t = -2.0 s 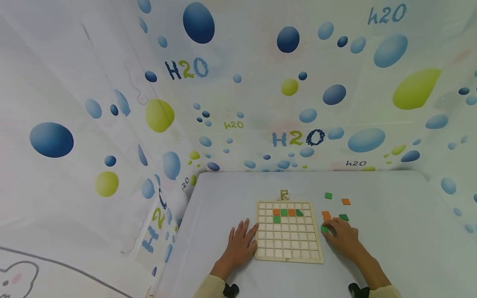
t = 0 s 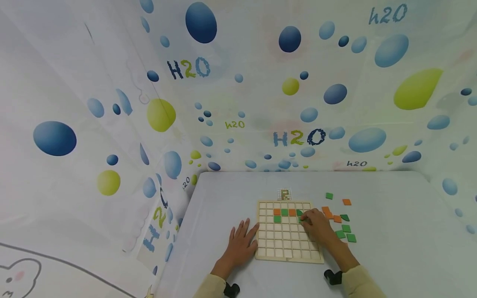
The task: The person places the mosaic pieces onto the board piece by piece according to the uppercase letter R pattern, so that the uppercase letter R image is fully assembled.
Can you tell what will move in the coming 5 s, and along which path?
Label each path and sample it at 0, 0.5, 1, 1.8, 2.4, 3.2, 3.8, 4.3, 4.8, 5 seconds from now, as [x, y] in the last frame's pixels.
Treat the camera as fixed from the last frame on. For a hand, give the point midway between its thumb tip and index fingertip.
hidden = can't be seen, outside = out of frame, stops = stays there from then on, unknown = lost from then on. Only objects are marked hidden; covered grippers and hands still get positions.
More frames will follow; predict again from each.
orange square tile: [326, 210] [326, 210] [326, 210] [324, 210] [323, 209] [320, 207] [319, 210] [307, 211] [285, 222] [279, 225]
right hand: [296, 222] [294, 222] [294, 222] [313, 213] [319, 211] [313, 206] [313, 208] [300, 208] [277, 221] [272, 227]

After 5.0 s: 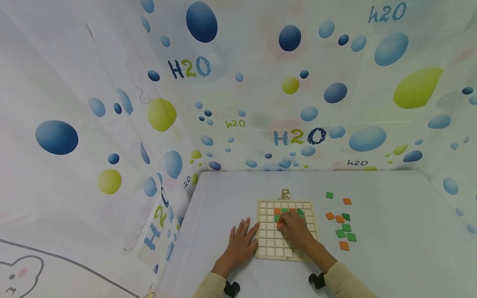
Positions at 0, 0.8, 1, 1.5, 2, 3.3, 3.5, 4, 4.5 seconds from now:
green square tile: [329, 195] [329, 195] [329, 195] [329, 195] [329, 195] [327, 198] [327, 200] [320, 212] [298, 218]
right hand: [273, 226] [272, 229] [272, 229] [276, 228] [298, 210] [320, 198] [319, 199] [313, 211] [291, 217]

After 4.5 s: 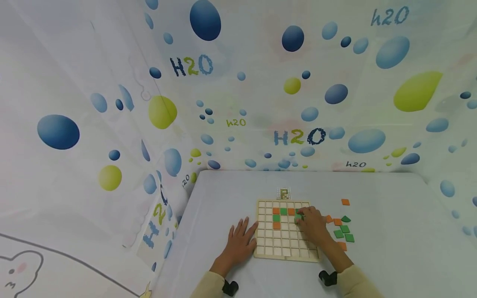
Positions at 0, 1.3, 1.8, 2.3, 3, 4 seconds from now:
green square tile: [297, 218] [284, 227] stops
right hand: [290, 216] [278, 229] [279, 230] [316, 215] [324, 218] [316, 221]

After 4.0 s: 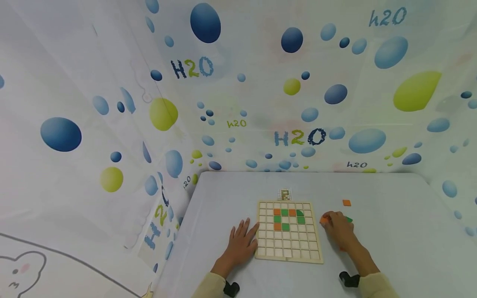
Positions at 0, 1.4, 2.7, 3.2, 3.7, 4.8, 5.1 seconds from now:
orange square tile: [324, 221] [294, 228] stops
dark green quarter-circle tile: [349, 220] [349, 220] hidden [349, 220] [347, 219] [307, 227] [302, 229]
right hand: [318, 221] [287, 231] [318, 216] [340, 218] [338, 219] [298, 228] [294, 233]

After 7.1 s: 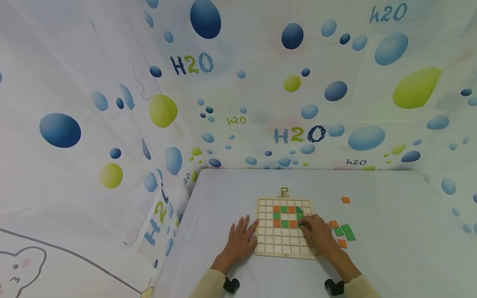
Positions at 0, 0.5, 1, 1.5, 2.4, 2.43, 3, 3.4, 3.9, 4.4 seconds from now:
green square tile: [346, 228] hidden hidden hidden [356, 232] [356, 232] [351, 222] [336, 214] [297, 218] [275, 233]
right hand: [295, 226] [321, 224] [330, 224] [338, 221] [350, 231] [350, 231] [345, 222] [329, 214] [290, 217] [268, 234]

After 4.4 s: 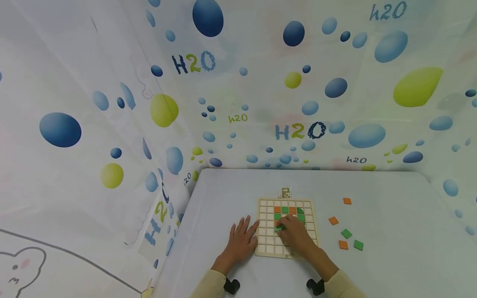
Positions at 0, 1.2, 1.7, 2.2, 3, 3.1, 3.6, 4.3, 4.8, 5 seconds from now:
orange square tile: [333, 220] [333, 220] [333, 220] [333, 217] [333, 213] [333, 213] [324, 214] [293, 228] stops
right hand: [272, 231] [271, 233] [274, 230] [307, 212] [325, 213] [324, 213] [316, 214] [283, 228] stops

